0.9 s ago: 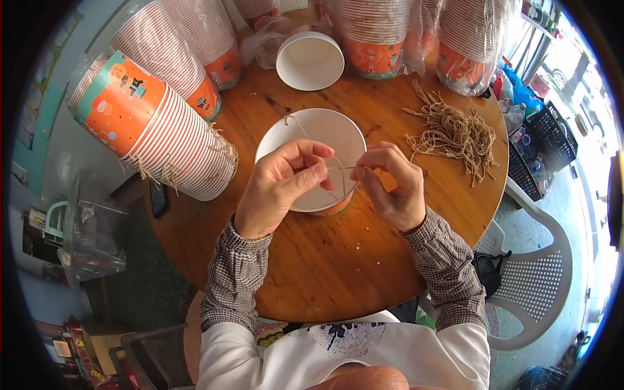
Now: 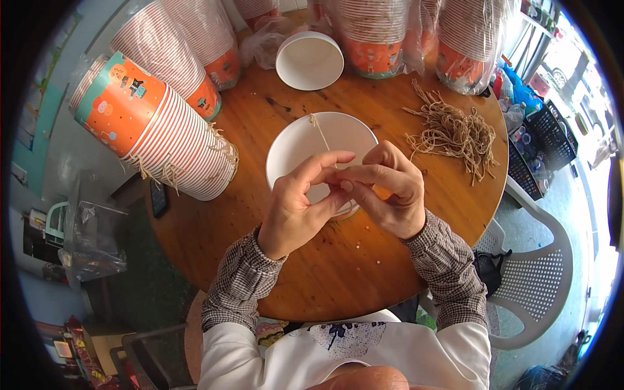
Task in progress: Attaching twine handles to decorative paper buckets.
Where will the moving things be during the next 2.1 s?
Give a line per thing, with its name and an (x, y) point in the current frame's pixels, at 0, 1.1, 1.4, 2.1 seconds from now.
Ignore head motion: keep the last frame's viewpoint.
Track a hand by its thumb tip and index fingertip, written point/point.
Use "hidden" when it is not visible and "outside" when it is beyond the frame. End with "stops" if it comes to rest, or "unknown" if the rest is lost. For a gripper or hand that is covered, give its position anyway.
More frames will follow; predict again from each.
left hand: (347, 188)/(348, 156) (336, 172)/(330, 156) (336, 175)/(329, 157) (330, 172)/(332, 155)
right hand: (350, 188)/(342, 172) (356, 177)/(357, 173) (350, 183)/(355, 176) (347, 184)/(349, 169)

